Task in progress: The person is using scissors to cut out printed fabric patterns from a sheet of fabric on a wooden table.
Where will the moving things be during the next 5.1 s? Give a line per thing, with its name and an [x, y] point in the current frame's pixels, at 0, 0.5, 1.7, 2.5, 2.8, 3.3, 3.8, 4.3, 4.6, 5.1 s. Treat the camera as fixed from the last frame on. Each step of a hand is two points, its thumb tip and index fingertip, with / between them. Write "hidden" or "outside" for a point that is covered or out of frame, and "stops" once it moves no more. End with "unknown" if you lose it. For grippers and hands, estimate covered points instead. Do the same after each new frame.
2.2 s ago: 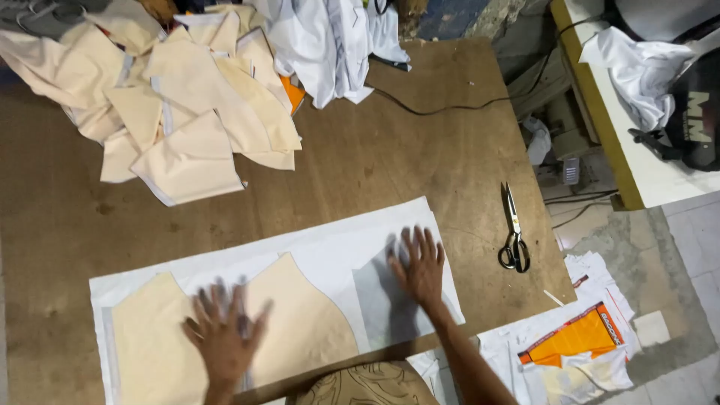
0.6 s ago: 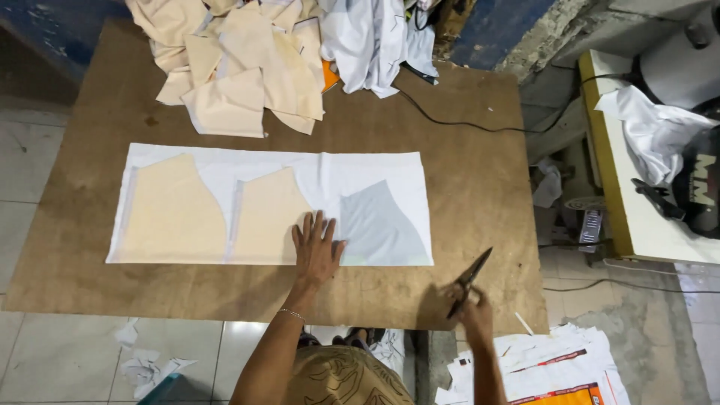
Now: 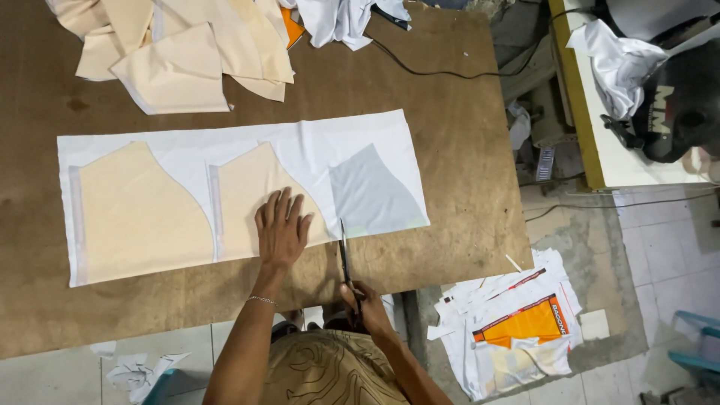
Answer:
black tailor's scissors: [347, 270] [347, 266] [337, 207] [334, 149] [399, 208] [421, 271] [428, 256] [435, 252] [432, 247] [421, 226]
white fabric sheet with printed patterns: [245, 197] [245, 194] [246, 197] [247, 199] [148, 203] [149, 192] stops
grey-blue fabric piece: hidden hidden hidden hidden [372, 175] [363, 184] [362, 187] [364, 184] [364, 184] [370, 183]
left hand: [310, 214]/[300, 197] [319, 220]/[298, 196] [333, 239]/[299, 195] [329, 232]/[295, 187] [229, 182]/[177, 168] [362, 220]/[355, 186] [388, 223]/[384, 193] [387, 225]/[380, 192] [388, 224]/[379, 190] [391, 224]/[372, 184]
right hand: [340, 285]/[337, 287] [336, 281]/[336, 287] [327, 208]/[331, 227] [328, 142]/[331, 166] [386, 222]/[386, 228] [410, 300]/[424, 288] [414, 285]/[422, 280] [428, 282]/[426, 272] [419, 277]/[426, 271] [420, 258]/[422, 248]

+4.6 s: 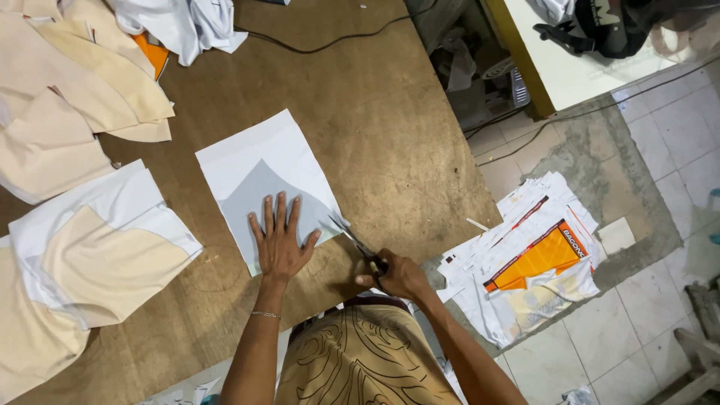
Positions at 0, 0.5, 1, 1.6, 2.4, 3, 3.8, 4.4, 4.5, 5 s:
black tailor's scissors: [361, 247] [347, 226] [328, 204] [308, 203] [300, 190] [301, 177] [278, 191] [348, 205] [352, 201] [359, 157]
grey-blue fabric piece: [270, 202] [274, 201] [268, 201] [267, 203] [268, 217] [268, 241] [267, 241] [282, 282] [274, 272] [75, 131]
left hand: [319, 231]/[298, 198] [321, 231]/[286, 196] [321, 232]/[282, 198] [319, 232]/[278, 198] [313, 246]/[297, 211] [295, 249]/[253, 226] [296, 247]/[251, 225] [276, 267]/[275, 268] [267, 256]/[265, 260] [351, 200]/[351, 200]
right hand: [361, 279]/[375, 266] [363, 255]/[367, 242] [342, 233]/[350, 217] [311, 231]/[324, 224] [308, 202]/[326, 214] [326, 197]/[315, 167] [304, 212]/[298, 186] [340, 221]/[354, 215] [348, 219]/[362, 214] [353, 180]/[368, 181]

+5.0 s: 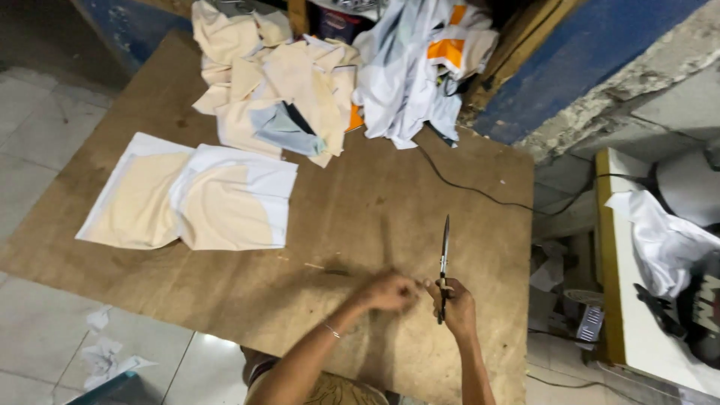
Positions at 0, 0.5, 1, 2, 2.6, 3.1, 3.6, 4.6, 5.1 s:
black tailor's scissors: [443, 273] [433, 268] [427, 283] stops
white fabric sheet with printed patterns: [189, 197] [251, 220] [265, 223] [244, 249] [251, 269] [253, 268] [249, 262] stops
left hand: [408, 301]/[407, 301] [275, 269]/[279, 254] [154, 251]/[148, 249] [157, 261]/[155, 231] [164, 202]/[160, 194] [165, 196]/[160, 194] [157, 196]/[153, 193] stops
right hand: [427, 286]/[435, 296] [403, 279]/[409, 274] [365, 263]/[370, 265] [320, 287]/[334, 262] [355, 241]/[364, 236] [359, 236]/[365, 236] [359, 223]/[365, 222] [350, 220]/[350, 215] [351, 222]/[360, 224]

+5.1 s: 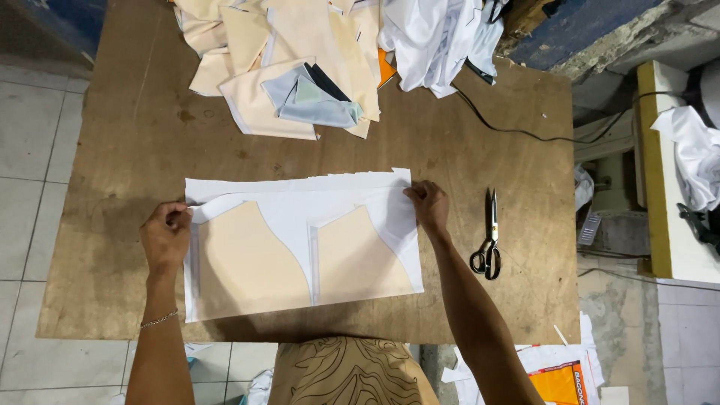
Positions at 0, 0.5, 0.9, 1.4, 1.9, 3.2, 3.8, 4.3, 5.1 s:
black tailor's scissors: [491, 239] [491, 239] [491, 239] [491, 239] [489, 231] [319, 324] [316, 306] [314, 284] [310, 248]
white fabric sheet with printed patterns: [302, 245] [302, 243] [303, 244] [297, 239] [298, 226] stops
left hand: [187, 212]/[183, 210] [177, 202]/[173, 201] [178, 199]/[174, 198] [336, 266]/[335, 231] [354, 271]/[349, 234] [297, 259]/[282, 224] [300, 262]/[272, 224] [304, 265]/[274, 225] [307, 267]/[274, 227]
right hand: [403, 190]/[413, 190] [410, 177]/[415, 173] [403, 172]/[408, 169] [449, 225]/[457, 206] [476, 259]/[489, 251] [315, 348]/[321, 344] [308, 320]/[319, 323] [304, 291]/[314, 297] [301, 250]/[312, 264]

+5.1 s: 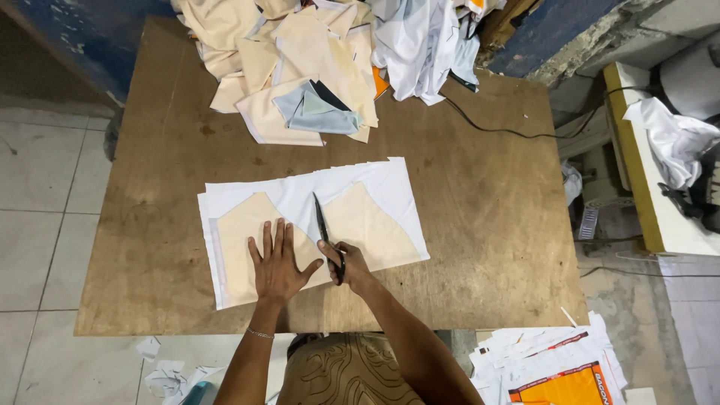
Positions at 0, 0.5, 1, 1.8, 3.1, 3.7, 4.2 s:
black tailor's scissors: [326, 239] [326, 216] [411, 288] [433, 278] [429, 247] [411, 223] [399, 225]
white fabric sheet with printed patterns: [313, 230] [313, 229] [212, 228] stops
left hand: [323, 260]/[290, 225] [323, 262]/[289, 223] [343, 234]/[327, 197] [392, 253]/[383, 218] [397, 254]/[379, 213] [399, 254]/[370, 209] [397, 252]/[368, 210]
right hand: [318, 242]/[327, 257] [313, 212]/[323, 234] [406, 311]/[410, 291] [431, 303]/[435, 294] [427, 274]/[434, 261] [412, 250]/[423, 236] [394, 247]/[402, 244]

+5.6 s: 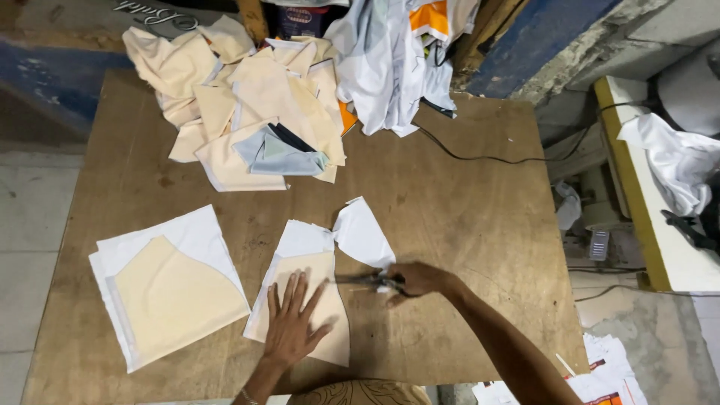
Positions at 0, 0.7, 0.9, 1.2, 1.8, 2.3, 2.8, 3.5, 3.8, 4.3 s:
black tailor's scissors: [369, 280] [354, 244] [344, 250] [334, 253] [310, 270] [422, 265] [429, 291] [479, 285] [507, 249] [507, 249]
white fabric sheet with printed patterns: [169, 286] [169, 286] [169, 286] [169, 286] [169, 286] [169, 286] [169, 286] [362, 274] [378, 251] [376, 250]
cream fabric piece: [302, 301] [301, 301] [300, 305] [298, 306] [300, 318] [303, 322] [274, 123] [282, 89] stops
white fabric offcut: [351, 233] [351, 233] [351, 233] [351, 233] [351, 233] [380, 243] hidden hidden hidden hidden
left hand: [336, 324]/[324, 281] [340, 311]/[318, 275] [340, 311]/[318, 275] [340, 311]/[317, 276] [342, 317]/[317, 282] [411, 284]/[402, 262] [293, 225]/[274, 193] [384, 309]/[375, 280] [371, 274]/[367, 261] [344, 293]/[332, 293]
right hand: [389, 305]/[385, 280] [378, 264]/[374, 242] [363, 271]/[360, 242] [351, 275]/[355, 255] [318, 298]/[340, 282] [415, 285]/[423, 276] [422, 303]/[427, 301] [472, 308]/[489, 302] [478, 287]/[478, 277] [428, 282]/[435, 282]

